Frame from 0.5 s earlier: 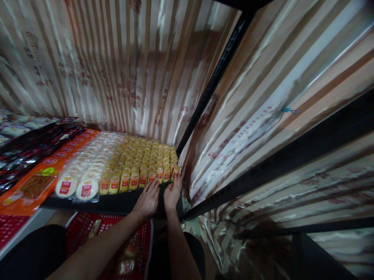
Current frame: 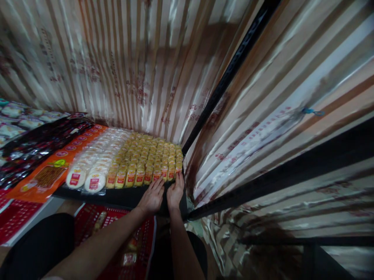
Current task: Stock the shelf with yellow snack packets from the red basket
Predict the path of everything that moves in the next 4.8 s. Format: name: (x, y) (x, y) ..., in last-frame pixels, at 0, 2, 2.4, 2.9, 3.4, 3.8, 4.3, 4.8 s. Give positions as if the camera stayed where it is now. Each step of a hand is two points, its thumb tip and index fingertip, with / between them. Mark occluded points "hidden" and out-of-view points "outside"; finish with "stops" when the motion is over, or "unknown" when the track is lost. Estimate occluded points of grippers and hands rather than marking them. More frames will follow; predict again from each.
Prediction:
yellow snack packet with red label: hidden (116, 232) (113, 230) (131, 217) (152, 203) (161, 193) (168, 182) (165, 176)
left hand: (162, 195)/(166, 188) (117, 231)/(120, 225) (105, 236)/(112, 228) (125, 231)/(131, 219) (148, 207)/(151, 196) (158, 196)/(159, 192) (165, 184)/(166, 180) (163, 187)/(165, 177)

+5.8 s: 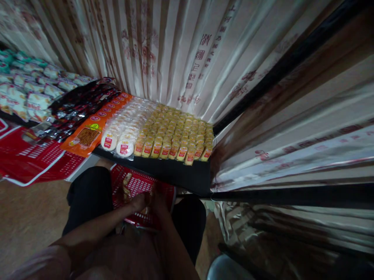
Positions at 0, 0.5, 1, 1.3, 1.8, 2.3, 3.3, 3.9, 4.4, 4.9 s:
yellow snack packet with red label: hidden hidden hidden (158, 198) (168, 203) (179, 201) (188, 186) (206, 162) (202, 159) (201, 159)

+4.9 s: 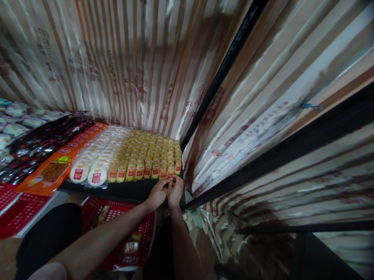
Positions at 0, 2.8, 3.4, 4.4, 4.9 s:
yellow snack packet with red label: hidden (131, 227) (149, 212) (184, 171) (181, 170)
right hand: (172, 179)/(171, 176) (129, 223)/(132, 223) (150, 217)/(151, 207) (176, 188)/(184, 175) (175, 186)/(181, 174)

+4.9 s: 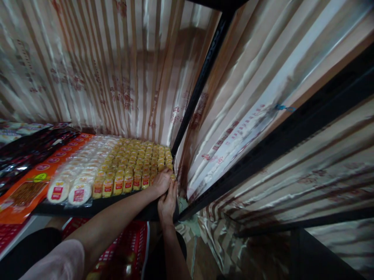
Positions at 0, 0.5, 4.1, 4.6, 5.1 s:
yellow snack packet with red label: hidden hidden (118, 235) (135, 217) (148, 192)
left hand: (169, 178)/(174, 176) (165, 191)/(171, 185) unknown
right hand: (166, 195)/(171, 181) (165, 192)/(167, 181) (115, 242)/(115, 241) (168, 182)/(172, 175) (172, 173)/(174, 170)

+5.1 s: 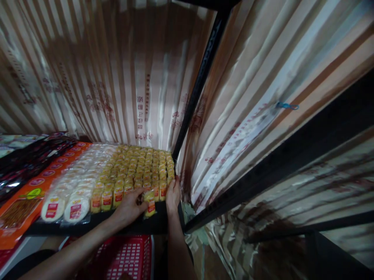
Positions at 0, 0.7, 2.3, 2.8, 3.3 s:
yellow snack packet with red label: (150, 204) (156, 177) (176, 157) stops
left hand: (146, 203)/(149, 195) (154, 176)/(155, 169) (173, 158)/(178, 154) stops
right hand: (175, 180)/(177, 176) (172, 169)/(174, 166) (168, 169)/(171, 166) stops

